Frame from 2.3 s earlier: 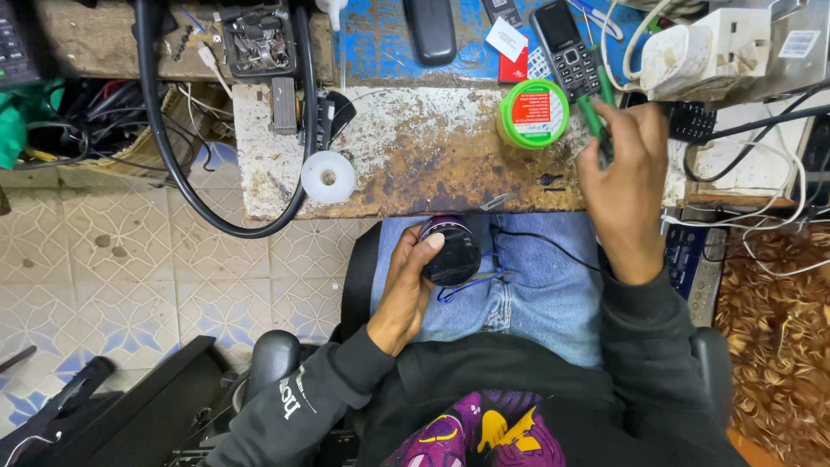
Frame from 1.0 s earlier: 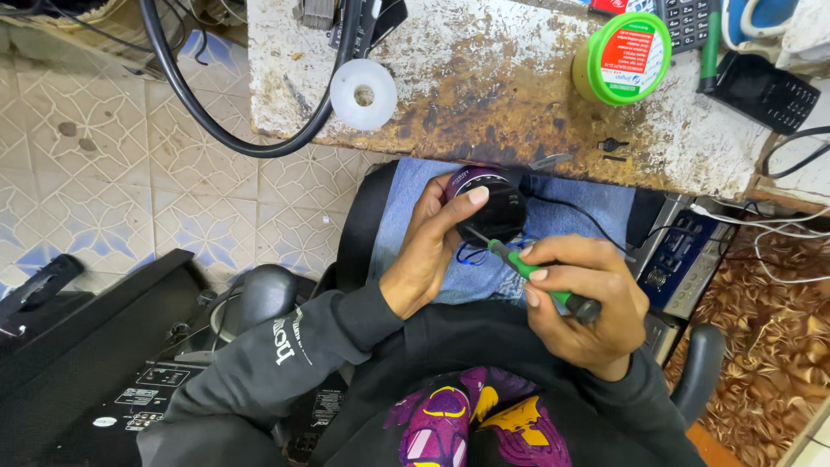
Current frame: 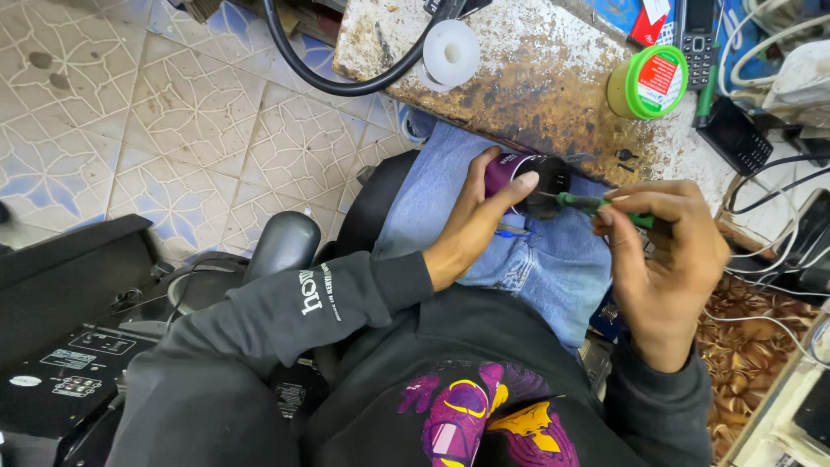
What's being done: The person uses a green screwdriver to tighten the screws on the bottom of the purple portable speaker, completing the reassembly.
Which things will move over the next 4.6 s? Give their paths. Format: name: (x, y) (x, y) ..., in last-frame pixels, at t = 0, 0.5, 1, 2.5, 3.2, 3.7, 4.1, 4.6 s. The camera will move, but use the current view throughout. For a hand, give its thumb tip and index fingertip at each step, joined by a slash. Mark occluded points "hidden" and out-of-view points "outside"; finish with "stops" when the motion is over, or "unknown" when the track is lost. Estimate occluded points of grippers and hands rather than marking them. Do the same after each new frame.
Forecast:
purple and black portable speaker: (527, 184) (527, 195) (534, 199) (540, 203) (530, 203) stops
green screwdriver: (603, 209) (602, 234) (601, 236) (589, 230) (587, 223) stops
left hand: (526, 177)/(502, 148) (539, 221)/(514, 156) (545, 219)/(536, 167) (545, 227)/(543, 168) (545, 222)/(532, 169) stops
right hand: (611, 201)/(627, 207) (613, 225)/(630, 234) (602, 240)/(624, 243) (586, 242)/(604, 241) (567, 227)/(627, 255) (577, 239)/(598, 234) (586, 239)/(592, 224) (575, 234)/(606, 242)

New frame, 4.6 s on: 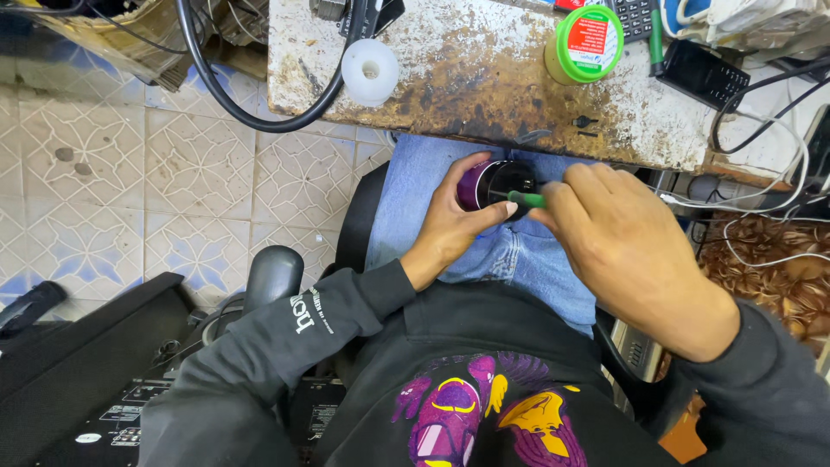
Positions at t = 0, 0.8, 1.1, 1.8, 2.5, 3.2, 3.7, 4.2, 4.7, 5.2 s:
green screwdriver: (536, 201) (540, 199) (536, 201) (525, 202) (533, 203) (533, 196) (534, 197) (533, 203) (518, 197) (591, 211)
right hand: (528, 214)/(562, 215) (521, 206)/(578, 223) (532, 213)/(557, 206) (524, 222)/(537, 194) (513, 214)/(567, 228) (514, 204)/(573, 222) (521, 206)/(569, 213) (542, 212)/(547, 198) (544, 201)/(526, 197) (570, 212)/(602, 198)

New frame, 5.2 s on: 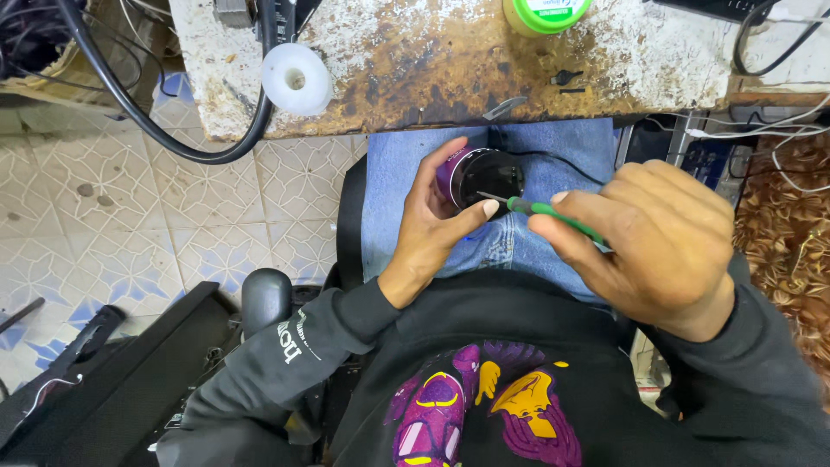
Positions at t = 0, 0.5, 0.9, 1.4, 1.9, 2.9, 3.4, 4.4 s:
purple and black portable speaker: (480, 180) (488, 174) (492, 180) (491, 184) (510, 190) (487, 188) (477, 193) (472, 192)
green screwdriver: (551, 214) (626, 176) (546, 220) (540, 202) (579, 211) (555, 192) (549, 171) (536, 174)
left hand: (494, 203)/(464, 141) (493, 211)/(467, 132) (498, 225)/(465, 138) (504, 235)/(463, 140) (516, 262)/(497, 127) (506, 226)/(489, 142) (481, 192)/(474, 135) (480, 185)/(481, 135)
right hand: (528, 219)/(563, 198) (592, 169)/(589, 190) (505, 228)/(513, 155) (509, 215)/(511, 146) (520, 247)/(534, 151) (504, 235)/(499, 153) (499, 203)/(484, 150) (491, 192)/(476, 148)

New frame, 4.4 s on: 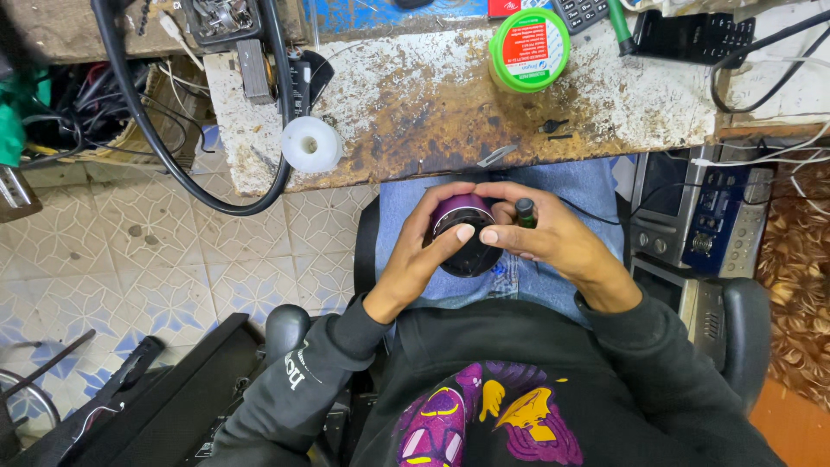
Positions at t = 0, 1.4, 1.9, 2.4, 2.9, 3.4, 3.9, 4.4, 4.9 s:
purple and black portable speaker: (466, 235) (470, 212) (470, 222) stops
green screwdriver: (525, 217) (515, 259) (511, 277) (510, 272) (508, 269) stops
left hand: (468, 231)/(471, 184) (444, 226)/(432, 166) (434, 231)/(433, 174) (437, 229)/(439, 174) (433, 217)/(446, 170) stops
right hand: (483, 235)/(470, 193) (470, 252)/(503, 186) (473, 257)/(499, 201) (472, 255)/(498, 195) (473, 257)/(497, 191) stops

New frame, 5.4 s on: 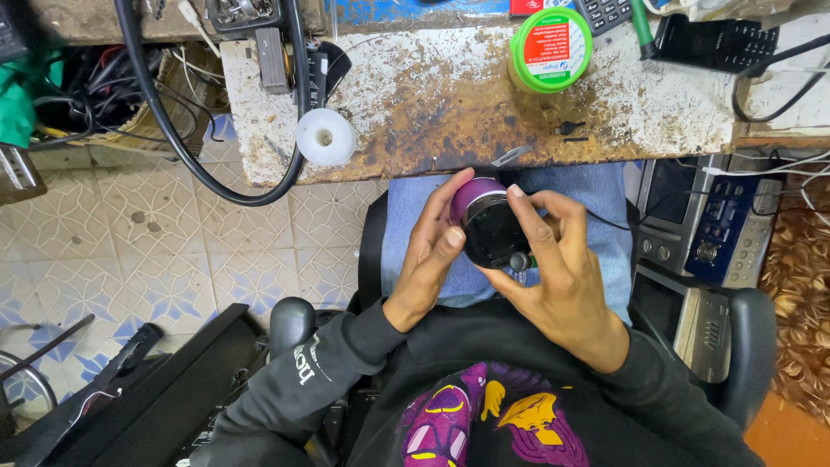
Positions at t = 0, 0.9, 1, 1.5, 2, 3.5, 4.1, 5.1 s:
purple and black portable speaker: (490, 222) (480, 221) (480, 221) (475, 221) (462, 215) stops
green screwdriver: (523, 261) (513, 260) (513, 261) (503, 261) (585, 259) (520, 277) (522, 277) (588, 207)
left hand: (454, 230)/(461, 169) (480, 238)/(459, 172) (479, 237)/(459, 171) (475, 232)/(454, 172) (464, 219)/(440, 170) (469, 218)/(440, 168) (469, 218)/(440, 168) (457, 216)/(447, 173)
right hand: (486, 256)/(514, 188) (477, 253)/(502, 187) (476, 253)/(503, 187) (470, 251)/(491, 190) (562, 247)/(544, 219) (526, 294)/(530, 277) (528, 294)/(530, 279) (593, 218)/(623, 218)

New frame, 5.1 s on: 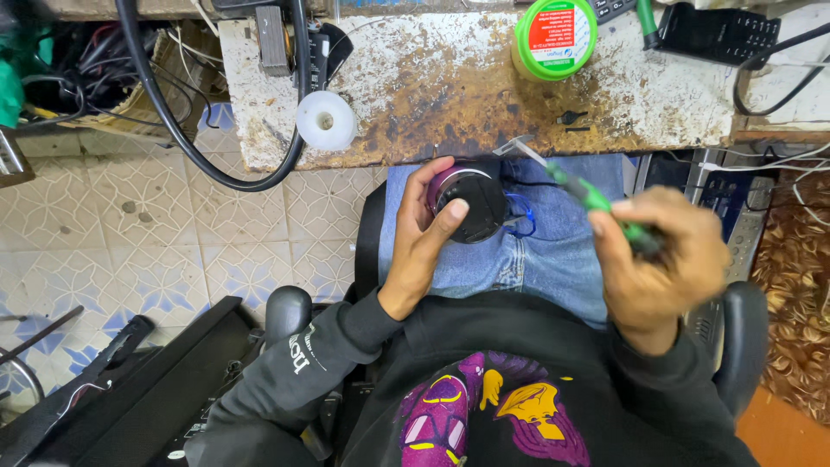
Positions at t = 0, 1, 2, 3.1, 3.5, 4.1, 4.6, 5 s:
purple and black portable speaker: (466, 202) (476, 202) (469, 192) (470, 207) (466, 205) (471, 222) stops
green screwdriver: (590, 197) (521, 101) stops
left hand: (459, 204)/(448, 162) (498, 240)/(458, 179) (494, 228)/(443, 153) (422, 215)/(446, 155) (431, 236)/(443, 154) (460, 223)/(457, 158) (460, 221)/(456, 160) (454, 213)/(452, 159)
right hand: (596, 207)/(625, 207) (527, 173)/(469, 163) (524, 161)/(463, 150) (459, 257)/(506, 186) (459, 253)/(504, 183) (500, 205)/(473, 164) (494, 202)/(459, 176) (493, 194)/(459, 175)

